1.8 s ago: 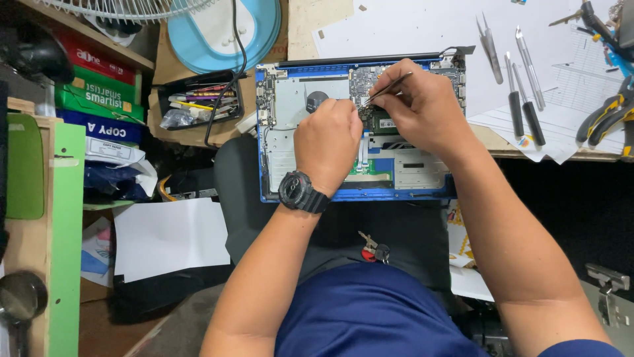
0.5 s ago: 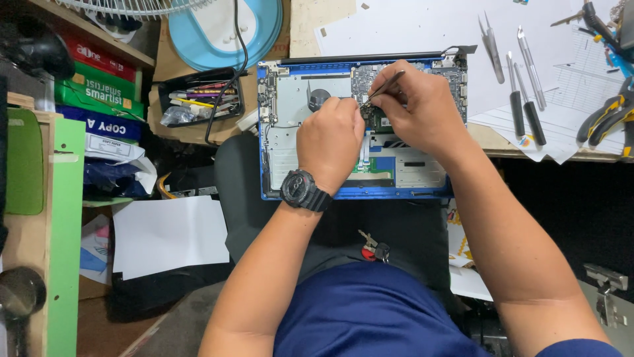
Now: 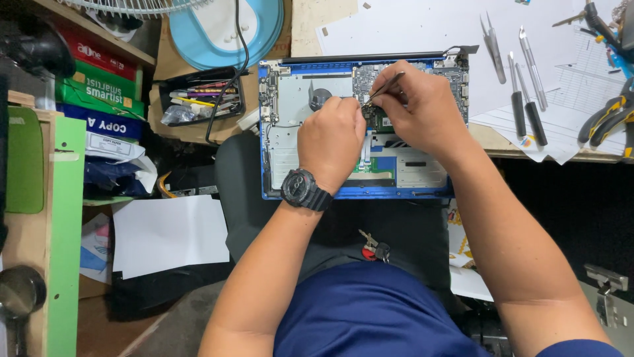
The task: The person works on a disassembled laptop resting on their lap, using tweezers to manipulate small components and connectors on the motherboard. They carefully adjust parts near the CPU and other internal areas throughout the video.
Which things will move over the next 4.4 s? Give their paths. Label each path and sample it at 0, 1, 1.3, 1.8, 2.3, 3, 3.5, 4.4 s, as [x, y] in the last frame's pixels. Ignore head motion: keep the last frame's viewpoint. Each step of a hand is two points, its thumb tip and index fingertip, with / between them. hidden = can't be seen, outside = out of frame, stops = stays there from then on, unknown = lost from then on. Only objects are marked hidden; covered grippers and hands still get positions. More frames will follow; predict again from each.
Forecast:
left hand: [360, 111]/[355, 115] [358, 126]/[360, 108] [358, 130]/[362, 111] stops

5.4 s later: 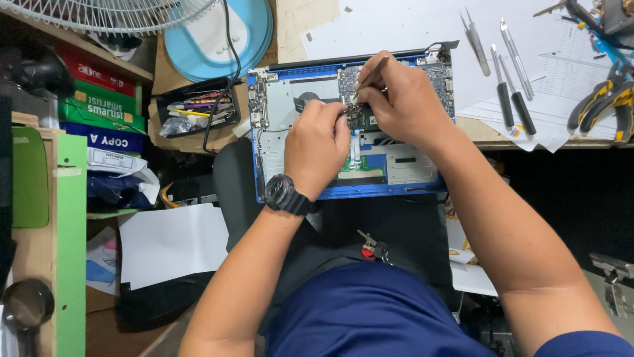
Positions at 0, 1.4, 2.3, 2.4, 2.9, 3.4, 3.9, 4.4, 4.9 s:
dark metal tweezers: [371, 75] [365, 91] [364, 88] [363, 89] [363, 90] [362, 89] [366, 84] [367, 86] [370, 81]
black flat ribbon cable: [301, 104] [300, 103] [299, 103] [300, 103] [299, 103] [299, 105] [287, 103] [297, 104] [298, 102]
left hand: [344, 120]/[343, 109] [339, 115]/[339, 111] [339, 114]/[339, 110] [339, 114]/[339, 110] [339, 114]/[339, 110] [340, 115]/[337, 115] [327, 115]/[329, 112] [342, 114]/[339, 116] [342, 111]/[336, 115]
right hand: [363, 90]/[367, 77] [362, 101]/[359, 93] [361, 100]/[358, 91] [361, 99]/[358, 91] [360, 100]/[357, 92] [358, 99]/[357, 90] [360, 98]/[358, 88] [362, 98]/[358, 90] [363, 95]/[361, 85]

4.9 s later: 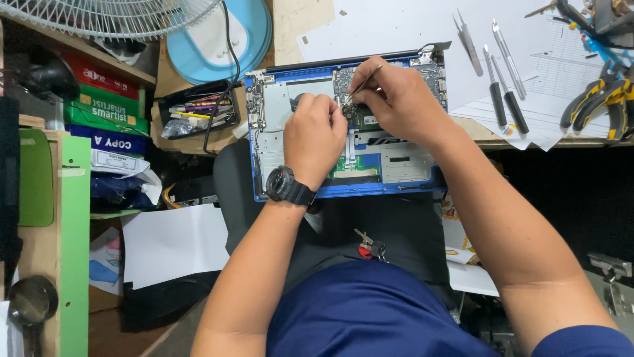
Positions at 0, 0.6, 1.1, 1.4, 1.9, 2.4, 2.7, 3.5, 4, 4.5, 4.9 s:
dark metal tweezers: [366, 80] [369, 75] [366, 76] [362, 81] [360, 83] [360, 84] [359, 84] [364, 78] [382, 70] [403, 60] [371, 78]
right hand: [359, 94]/[357, 85] [362, 89]/[361, 81] [359, 90]/[360, 81] [356, 92]/[356, 84] [357, 92]/[355, 83] [356, 93]/[354, 84] [356, 94]/[354, 85] [358, 92]/[357, 83] [372, 108]/[357, 102] [376, 76]/[357, 69] [359, 93]/[360, 85]

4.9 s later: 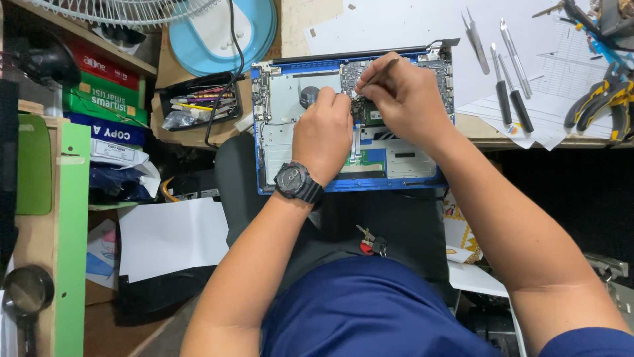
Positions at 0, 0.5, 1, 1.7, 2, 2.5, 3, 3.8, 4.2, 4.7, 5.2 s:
dark metal tweezers: [379, 73] [372, 78] [371, 81] [370, 82] [367, 84] [372, 78] [364, 84] [371, 74] [434, 64] [430, 89] [430, 90]
black flat ribbon cable: [306, 98] [305, 99] [307, 99] [304, 98] [314, 101] [317, 100] [315, 101] [314, 101] [330, 116] [298, 95] hidden
left hand: [350, 113]/[345, 109] [350, 113]/[345, 109] [349, 113]/[345, 108] [345, 117]/[345, 106] [342, 128]/[348, 106] [340, 131]/[348, 108] [338, 131]/[347, 106] [343, 130]/[349, 108] [343, 111]/[337, 111] [347, 100]/[339, 104] [347, 100]/[339, 102]
right hand: [367, 88]/[368, 80] [361, 90]/[363, 84] [362, 92]/[362, 85] [360, 92]/[360, 86] [360, 92]/[360, 86] [362, 89]/[365, 82] [359, 91]/[360, 85] [362, 89]/[362, 84] [405, 83]/[411, 74] [404, 108]/[407, 96] [406, 107]/[409, 96]

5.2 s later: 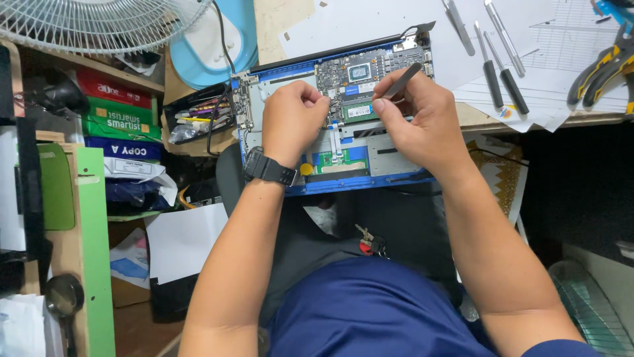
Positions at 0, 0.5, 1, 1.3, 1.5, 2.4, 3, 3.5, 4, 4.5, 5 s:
dark metal tweezers: [399, 83] [398, 83] [396, 85] [396, 80] [394, 80] [390, 80] [389, 79] [390, 79] [392, 79] [369, 85] [353, 105]
right hand: [377, 104]/[379, 92] [376, 102]/[377, 93] [375, 102]/[376, 93] [373, 101]/[374, 91] [372, 101]/[373, 90] [370, 101]/[371, 88] [369, 100]/[370, 89] [370, 100]/[371, 88] [370, 99]/[371, 87] [350, 93]/[354, 82] [339, 102]/[340, 94]

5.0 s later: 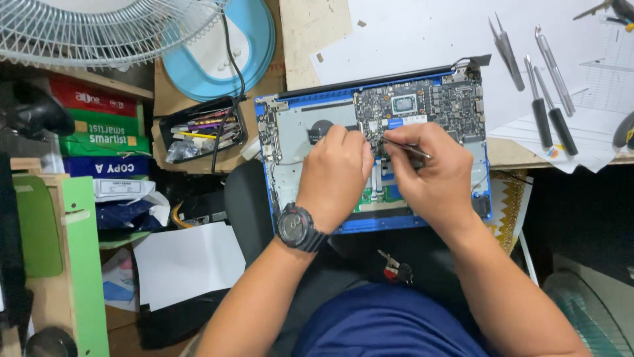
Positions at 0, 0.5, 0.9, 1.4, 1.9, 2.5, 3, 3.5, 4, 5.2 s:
dark metal tweezers: [407, 149] [405, 153] [411, 154] hidden hidden hidden [407, 165] [441, 109] [402, 135] [400, 136]
left hand: [368, 149]/[358, 151] [367, 148]/[357, 145] [369, 149]/[358, 147] [368, 149]/[359, 150] [366, 149]/[357, 151] [367, 157]/[364, 144] [369, 161]/[368, 141] [369, 157]/[363, 155] [367, 156]/[361, 157] [362, 165]/[370, 144]
right hand: [390, 144]/[394, 137] [386, 149]/[391, 137] [391, 150]/[397, 140] [410, 159]/[382, 139] [406, 158]/[376, 135] [417, 152]/[389, 135] [420, 163]/[409, 144] [426, 117]/[418, 109] [395, 140]/[392, 133] [393, 141]/[386, 134]

